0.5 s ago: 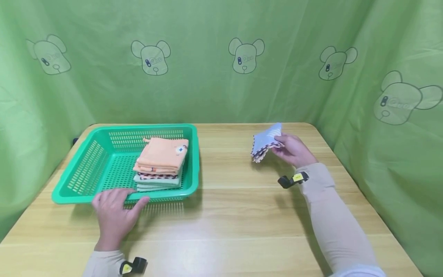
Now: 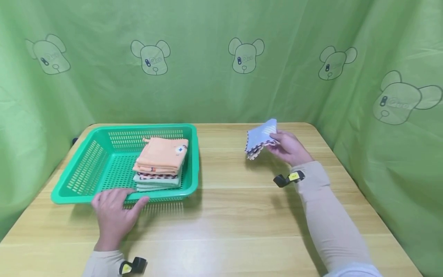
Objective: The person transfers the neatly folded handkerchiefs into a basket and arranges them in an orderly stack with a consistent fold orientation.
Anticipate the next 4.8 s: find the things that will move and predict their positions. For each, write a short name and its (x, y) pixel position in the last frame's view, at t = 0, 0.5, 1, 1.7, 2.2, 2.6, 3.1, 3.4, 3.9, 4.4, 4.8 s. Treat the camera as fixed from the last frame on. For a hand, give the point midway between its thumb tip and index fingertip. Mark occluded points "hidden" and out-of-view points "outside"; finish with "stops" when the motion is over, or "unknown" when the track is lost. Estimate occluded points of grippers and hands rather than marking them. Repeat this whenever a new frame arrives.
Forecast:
folded light blue handkerchief with checkered trim: (261, 138) (254, 135) (246, 133) (237, 130) (229, 127) (223, 126) (214, 126) (209, 125) (201, 128) (193, 133) (185, 133)
right hand: (277, 132) (271, 130) (264, 128) (254, 124) (247, 121) (241, 121) (233, 120) (228, 120) (220, 121) (211, 125) (203, 126)

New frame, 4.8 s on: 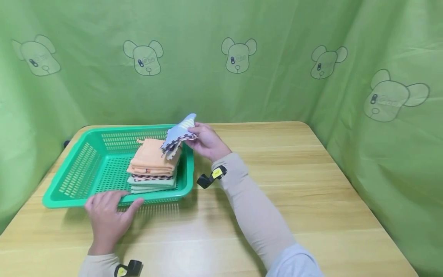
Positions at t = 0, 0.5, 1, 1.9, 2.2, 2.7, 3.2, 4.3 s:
folded light blue handkerchief with checkered trim: (179, 134) (170, 136) (164, 136) (153, 139) (149, 142) (154, 149) stops
right hand: (197, 126) (190, 129) (184, 131) (172, 134) (169, 137) (175, 144) (177, 141) (184, 139)

